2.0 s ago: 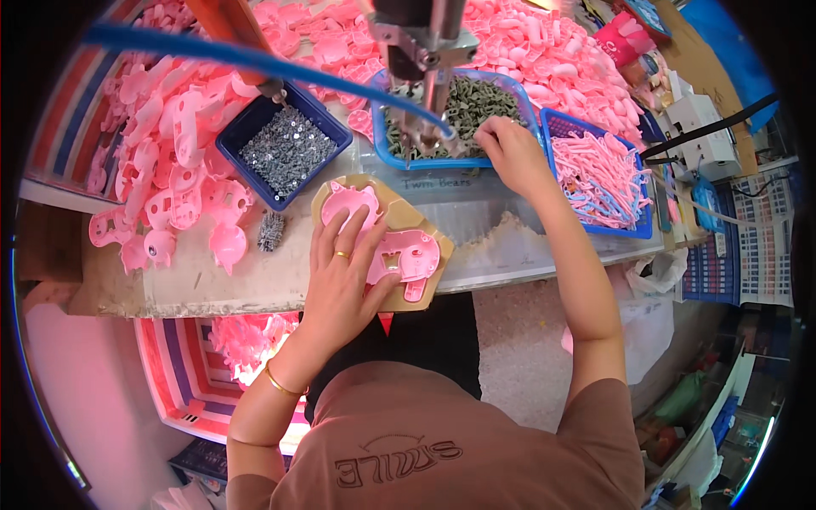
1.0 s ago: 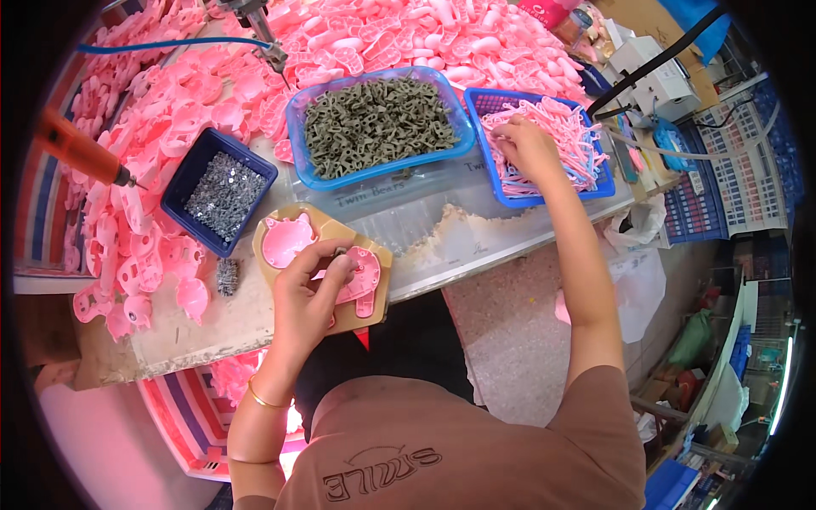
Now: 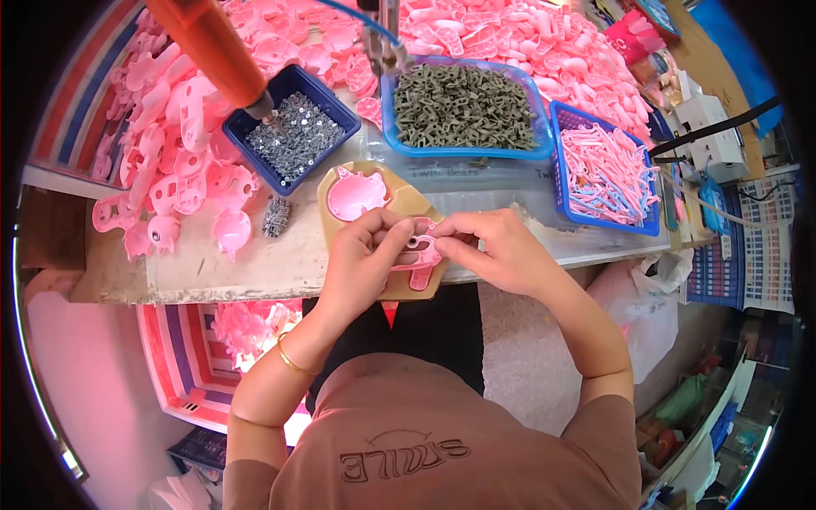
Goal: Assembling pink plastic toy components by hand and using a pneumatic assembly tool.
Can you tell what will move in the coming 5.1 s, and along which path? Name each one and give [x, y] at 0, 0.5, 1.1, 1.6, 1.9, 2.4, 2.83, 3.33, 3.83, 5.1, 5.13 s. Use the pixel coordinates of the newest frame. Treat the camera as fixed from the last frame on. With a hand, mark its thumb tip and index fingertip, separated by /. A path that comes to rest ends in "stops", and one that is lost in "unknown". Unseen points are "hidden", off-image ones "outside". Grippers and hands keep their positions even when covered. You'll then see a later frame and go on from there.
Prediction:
orange electric screwdriver: [210, 45] [210, 45] [210, 45] [210, 45] [210, 45] [210, 45] [210, 45] [210, 45] [218, 34] [379, 53] [385, 54]
pink animal-shaped toy shell: [383, 219] [383, 219] [371, 229] [372, 225] [375, 229] [381, 228] [380, 231] [373, 226] [360, 232] stops
small gray forked link: [413, 242] [408, 245] [376, 247] hidden hidden hidden hidden hidden [356, 246] stops
thin pink rod: [426, 240] [423, 244] [393, 246] [400, 246] [404, 246] [395, 240] [394, 242] [393, 228] [396, 240] stops
left hand: [406, 222]/[416, 228] [400, 224]/[410, 232] [322, 206]/[327, 195] [371, 276]/[374, 250] [376, 280]/[379, 250] [377, 278]/[377, 249] [376, 277]/[375, 249] [379, 280]/[376, 246] [283, 182]/[280, 180] [379, 220]/[373, 210] [380, 221]/[375, 212]
right hand: [443, 246]/[437, 236] [435, 251]/[430, 234] [396, 253]/[395, 237] [390, 246]/[390, 238] [407, 253]/[406, 238] [416, 245]/[423, 238] [416, 249]/[421, 242] [389, 231]/[394, 207] [120, 71]/[148, 11] [285, 121]/[283, 96] [289, 122]/[286, 96]

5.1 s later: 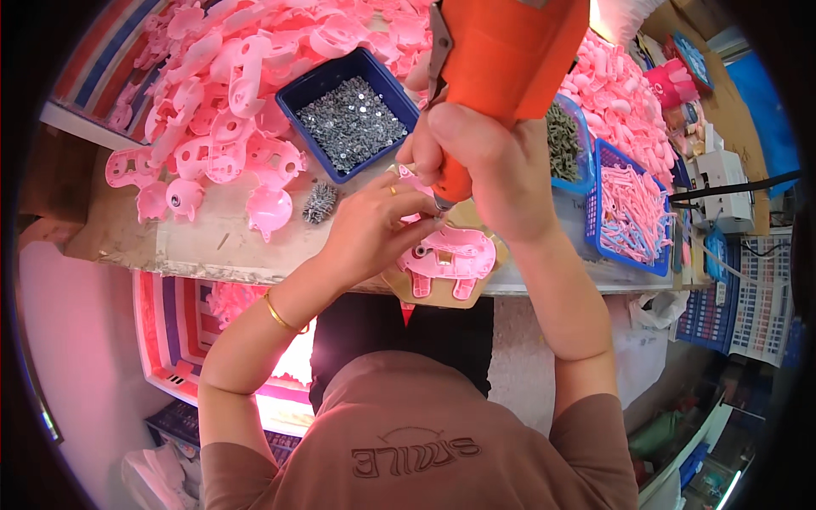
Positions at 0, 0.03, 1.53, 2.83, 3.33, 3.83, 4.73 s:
orange electric screwdriver: [497, 70] [503, 74] [555, 176] hidden [458, 47] stops
black pneumatic tool with blue hose: [507, 66] [507, 66] [507, 66] [527, 107] [514, 165] [531, 147] [520, 20]
pink animal-shaped toy shell: [440, 242] [440, 242] [440, 234] [431, 235] [433, 233] [437, 236] [504, 257]
left hand: [435, 226]/[431, 215] [435, 227]/[432, 217] [448, 276]/[455, 258] [421, 293]/[442, 266] [430, 288]/[448, 255] [437, 289]/[448, 261] [490, 258]/[485, 247]
right hand: [427, 116]/[409, 85] [429, 118]/[413, 85] [484, 205]/[493, 200] unknown

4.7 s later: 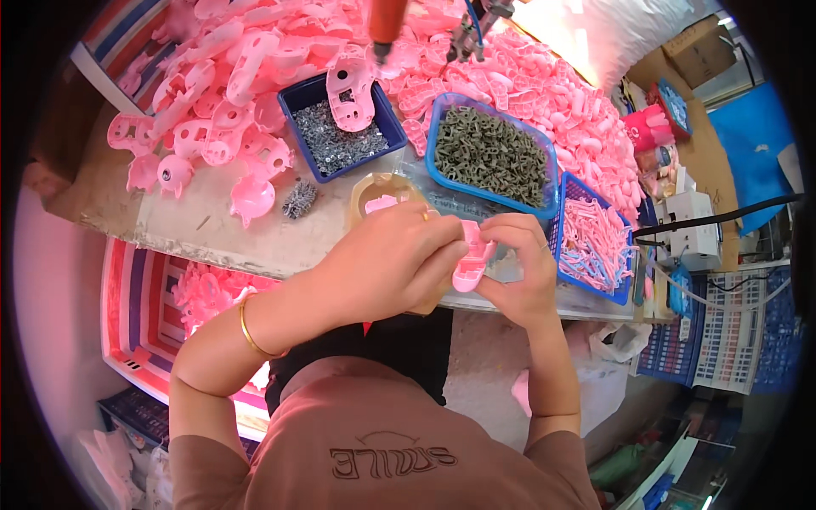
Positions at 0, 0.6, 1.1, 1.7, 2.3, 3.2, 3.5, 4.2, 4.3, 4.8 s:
tan assembly jig: [386, 214] [413, 240] [402, 245] [406, 240] [408, 239] [394, 243] [394, 237] [399, 241] stops
pink animal-shaped toy shell: [462, 249] [358, 330] hidden hidden hidden hidden hidden hidden hidden hidden
pink animal-shaped toy shell: hidden hidden hidden hidden hidden hidden hidden [219, 41] [202, 53] [360, 184]
pink toy leg piece: hidden hidden hidden [586, 170] [481, 248] [427, 274] [422, 295] stops
pink toy leg piece: hidden hidden hidden hidden hidden [521, 175] [388, 270] [384, 272] [384, 271] [388, 288]
left hand: [451, 260]/[446, 251] [362, 362]/[367, 332] [289, 342]/[294, 287] [404, 311]/[421, 277] [444, 280]/[476, 258] [407, 321]/[426, 300] [378, 326]/[400, 313] [240, 92]/[238, 68] [209, 95]/[208, 72] [367, 307]/[379, 288]
right hand: [461, 270]/[486, 234] [457, 320]/[462, 271] [582, 173]/[589, 175] [573, 172]/[581, 164] [574, 166]/[576, 161] [517, 171]/[515, 155] [389, 269]/[395, 250] [385, 265]/[386, 251] [388, 265]/[386, 254] [359, 260]/[379, 183]

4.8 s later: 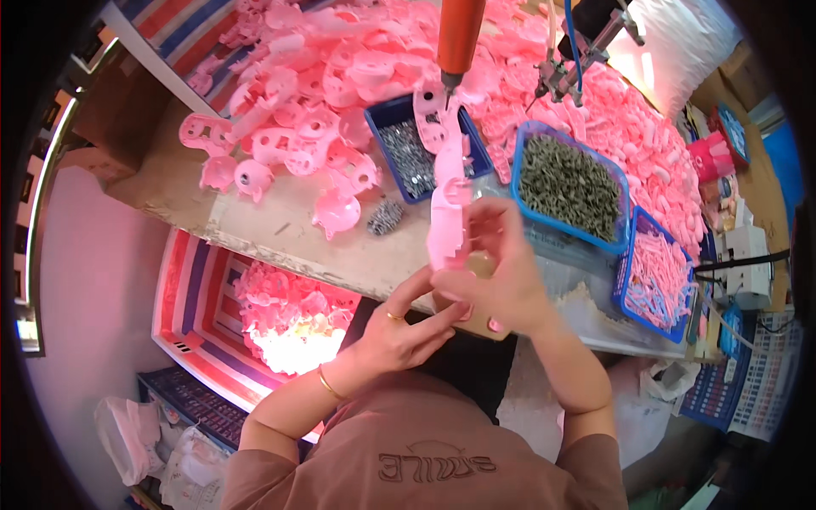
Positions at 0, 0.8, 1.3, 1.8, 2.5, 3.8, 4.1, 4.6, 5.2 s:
pink animal-shaped toy shell: [449, 210] [482, 267] [481, 265] [480, 265] [481, 258] [481, 258] [481, 258] [471, 262] [465, 257]
small gray forked link: hidden hidden hidden hidden [511, 301] [499, 293] [500, 293] [485, 284] hidden
thin pink rod: hidden hidden hidden hidden hidden [513, 293] [511, 293] [495, 287] [490, 285]
left hand: [441, 327]/[457, 310] [479, 314]/[495, 261] [481, 315]/[497, 264] [480, 312]/[494, 269] [509, 307]/[518, 299] [497, 273]/[494, 281] [498, 276]/[495, 284] [458, 240]/[461, 239] [454, 296]/[459, 282]
right hand: [443, 283]/[467, 211] [508, 318]/[522, 268] [519, 298]/[524, 264] [558, 191]/[558, 182] [621, 259]/[619, 252] [522, 299]/[525, 285] [517, 300]/[523, 292] [495, 295]/[498, 279] [471, 287]/[472, 277]

